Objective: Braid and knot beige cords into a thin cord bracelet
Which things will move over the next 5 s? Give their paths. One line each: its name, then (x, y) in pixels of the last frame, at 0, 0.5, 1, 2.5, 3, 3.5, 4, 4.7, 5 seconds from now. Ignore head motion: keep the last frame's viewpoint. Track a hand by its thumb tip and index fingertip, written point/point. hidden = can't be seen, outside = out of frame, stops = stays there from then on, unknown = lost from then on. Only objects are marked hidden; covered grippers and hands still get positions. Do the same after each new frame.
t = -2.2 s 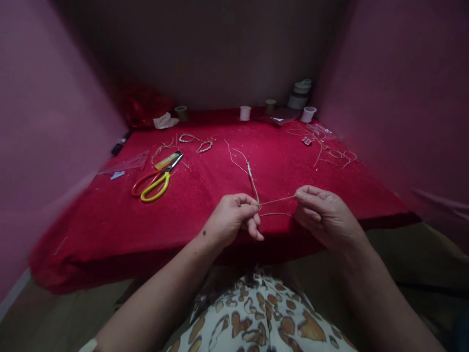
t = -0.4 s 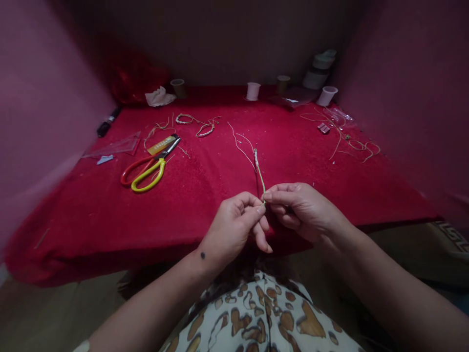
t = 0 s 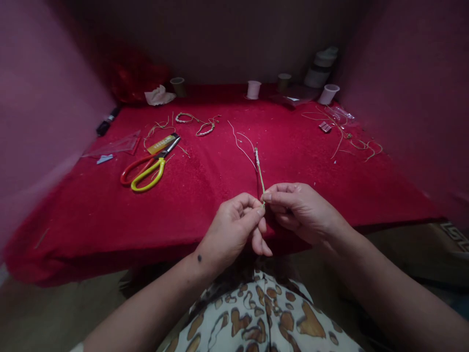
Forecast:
left hand: (269, 208)/(263, 216) (268, 210)/(264, 215) (268, 209)/(264, 219) (266, 207)/(264, 219) (269, 208)/(268, 224) (270, 210)/(265, 227) (267, 208)/(266, 223) (266, 200)/(263, 216) (267, 201)/(261, 220)

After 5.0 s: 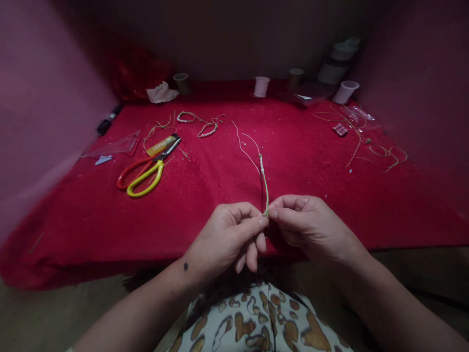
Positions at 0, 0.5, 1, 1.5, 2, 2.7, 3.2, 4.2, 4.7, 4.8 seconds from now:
beige braided cord bracelet with loose ends: (266, 186) (264, 185) (266, 186) (268, 187) (269, 187) (266, 190) (274, 188) (278, 203) stops
left hand: (271, 218)/(264, 240) (272, 221)/(265, 242) (272, 224)/(262, 243) (271, 213)/(275, 234) (273, 213)/(269, 227) (274, 221)/(272, 235) (262, 213)/(271, 213) (281, 206)/(277, 213) stops
right hand: (266, 208)/(273, 220) (264, 209)/(274, 221) (264, 209)/(275, 219) (270, 207)/(266, 215) (274, 213)/(272, 219) (271, 213)/(274, 224) (276, 216)/(277, 226) (274, 213)/(282, 224) stops

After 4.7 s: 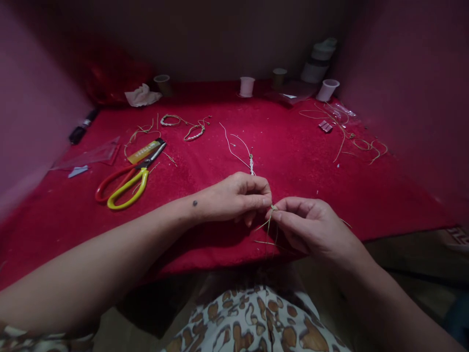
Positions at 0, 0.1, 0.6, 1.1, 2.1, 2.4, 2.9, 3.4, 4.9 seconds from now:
beige braided cord bracelet with loose ends: (270, 202) (269, 202) (254, 177) (260, 195) (266, 182) (266, 182) (265, 182) (265, 182) (254, 171)
left hand: (275, 203)/(269, 212) (274, 203)/(269, 211) (276, 210)/(270, 214) (264, 173)/(257, 181) (274, 209)/(277, 208) (274, 207)/(276, 209) (275, 209)/(274, 213) (274, 206)/(270, 210) (269, 205)/(267, 208)
right hand: (268, 213)/(277, 224) (268, 213)/(277, 224) (268, 219)/(281, 231) (270, 214)/(268, 223) (275, 208)/(274, 224) (275, 208)/(269, 220) (273, 210)/(277, 226) (269, 213)/(275, 226) (277, 216)/(274, 210)

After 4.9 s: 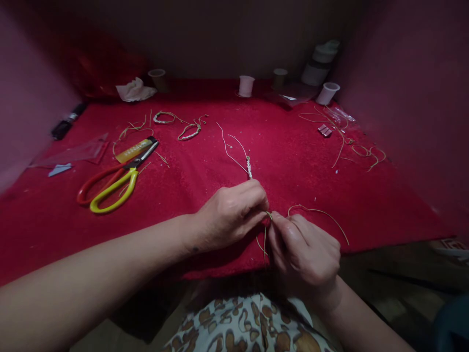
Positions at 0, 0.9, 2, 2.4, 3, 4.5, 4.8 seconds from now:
beige braided cord bracelet with loose ends: (251, 176) (266, 195) (263, 196) (268, 194) (270, 194) (265, 192) (264, 194)
left hand: (265, 213)/(263, 217) (281, 221)/(277, 228) (278, 227)/(272, 239) (272, 233)/(266, 239) (282, 228)/(270, 231) (274, 208)/(271, 221) (277, 218)/(269, 231)
right hand: (274, 225)/(270, 218) (278, 228)/(273, 241) (276, 219)/(279, 229) (283, 216)/(286, 226) (284, 211)/(286, 219) (278, 208)/(279, 219) (277, 207)/(278, 219)

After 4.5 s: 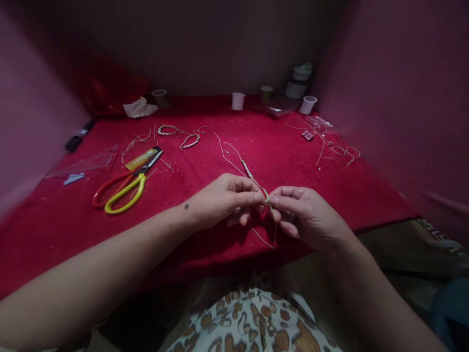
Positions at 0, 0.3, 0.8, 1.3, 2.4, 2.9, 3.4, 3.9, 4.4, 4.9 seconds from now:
beige braided cord bracelet with loose ends: (257, 185) (257, 186) (255, 186) (255, 186) (258, 188) (254, 185) (271, 181) (271, 190) (265, 187) (285, 174)
left hand: (265, 196)/(264, 208) (268, 203)/(263, 216) (263, 198)/(259, 206) (271, 211)/(269, 216) (259, 210)/(256, 213) (252, 195)/(253, 203) (238, 195)/(230, 203) (240, 197)/(237, 202) (235, 202)/(235, 206) (275, 187)/(276, 179)
right hand: (269, 196)/(270, 206) (268, 196)/(270, 207) (266, 198)/(270, 208) (269, 194)/(271, 200) (270, 195)/(271, 197) (291, 201)/(288, 196) (357, 202)/(349, 195) (361, 201)/(359, 195) (272, 204)/(278, 211) (287, 182)/(296, 186)

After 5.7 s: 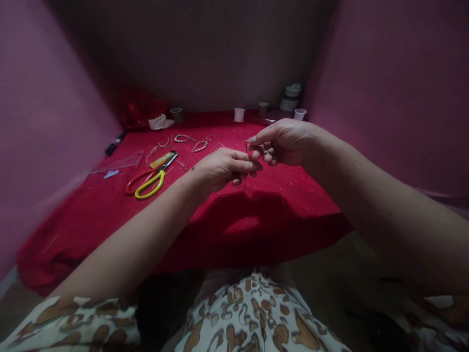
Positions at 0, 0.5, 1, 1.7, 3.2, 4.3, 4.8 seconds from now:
beige braided cord bracelet with loose ends: (253, 151) (250, 147) (253, 146) (256, 153) (251, 158) (248, 167) (246, 168)
left hand: (258, 169)/(259, 171) (250, 157)/(247, 167) (255, 167)/(259, 171) (263, 174)/(262, 176) (258, 221)/(265, 230) (257, 227)/(258, 243) (256, 234)/(257, 252)
right hand: (249, 143)/(253, 145) (251, 140)/(252, 140) (249, 139)/(252, 139) (244, 141)/(248, 142) (247, 144)/(248, 145) (247, 154)/(247, 153) (245, 157)/(247, 158)

